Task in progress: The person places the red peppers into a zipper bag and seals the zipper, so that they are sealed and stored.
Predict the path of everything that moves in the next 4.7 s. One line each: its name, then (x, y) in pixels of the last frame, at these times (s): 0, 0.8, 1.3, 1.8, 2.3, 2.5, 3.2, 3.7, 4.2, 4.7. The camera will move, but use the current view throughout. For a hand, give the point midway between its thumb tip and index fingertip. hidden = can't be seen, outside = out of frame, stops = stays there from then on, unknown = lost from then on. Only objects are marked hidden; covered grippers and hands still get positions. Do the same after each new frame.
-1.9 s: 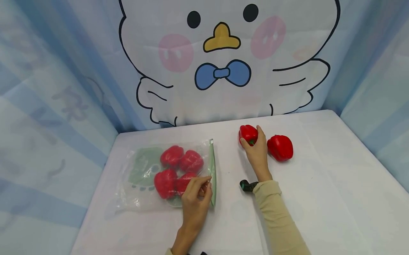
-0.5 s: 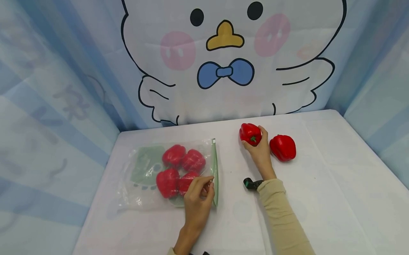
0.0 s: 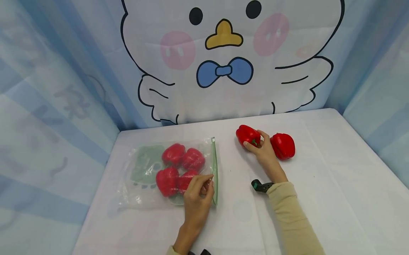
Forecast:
red bell pepper: (248, 137) (235, 150) (234, 156) (225, 170) (215, 175) (213, 175) (201, 175) (194, 175) (188, 177) (183, 179)
red bell pepper: (167, 181) (167, 181) (167, 181) (167, 181) (167, 181) (163, 182) (156, 183) (151, 181) (147, 180) (144, 177)
red bell pepper: (187, 181) (187, 181) (187, 181) (187, 181) (187, 181) (184, 183) (176, 188) (170, 189) (164, 189) (158, 189)
right hand: (252, 136) (241, 150) (241, 155) (230, 167) (220, 173) (218, 173) (209, 175) (209, 176) (208, 178) (208, 183)

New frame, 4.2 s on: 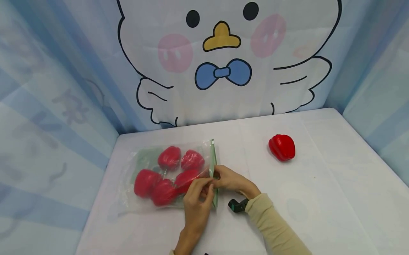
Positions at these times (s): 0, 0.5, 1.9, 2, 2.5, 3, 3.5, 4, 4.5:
red bell pepper: (164, 193) (158, 193) stops
right hand: (208, 180) (208, 185) (231, 160) (235, 155) (256, 131) (279, 126) (280, 133) (276, 140) (278, 139)

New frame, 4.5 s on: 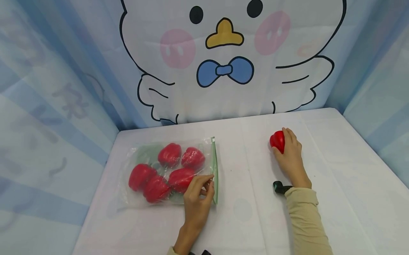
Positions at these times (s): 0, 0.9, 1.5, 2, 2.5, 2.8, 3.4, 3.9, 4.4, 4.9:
red bell pepper: (281, 142) (263, 142) (239, 151) (226, 163) (224, 166) (223, 165) (210, 160) (205, 155) (198, 158) (194, 160)
red bell pepper: (169, 154) (169, 154) (169, 154) (169, 154) (169, 154) (169, 154) (166, 155) (162, 155) (156, 155) (152, 155)
red bell pepper: (193, 159) (193, 159) (193, 159) (193, 159) (193, 159) (193, 159) (185, 156) (183, 156) (176, 157) (171, 157)
right hand: (279, 138) (267, 133) (240, 144) (225, 156) (221, 159) (221, 159) (217, 156) (217, 155) (212, 157) (210, 159)

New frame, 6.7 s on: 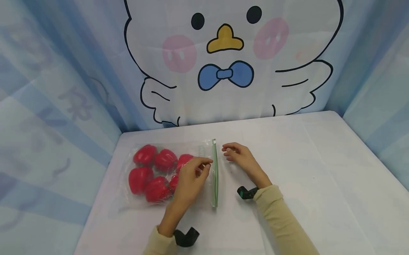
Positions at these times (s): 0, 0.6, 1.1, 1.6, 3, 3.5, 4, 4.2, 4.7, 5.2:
left hand: (213, 163) (210, 134) (212, 135) stops
right hand: (225, 148) (218, 141) (216, 140) (215, 142) (214, 149) (215, 153) (215, 157) (215, 160) (215, 165) (215, 171)

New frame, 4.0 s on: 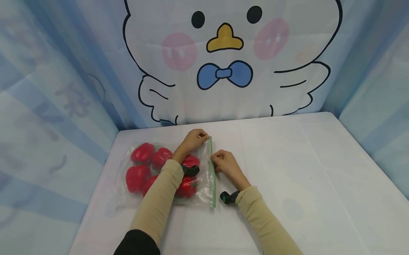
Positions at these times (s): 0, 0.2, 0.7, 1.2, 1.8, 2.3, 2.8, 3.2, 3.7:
right hand: (213, 157) (213, 159) (213, 164) (214, 170) (213, 176) (213, 181) (213, 187) (212, 194) (212, 199)

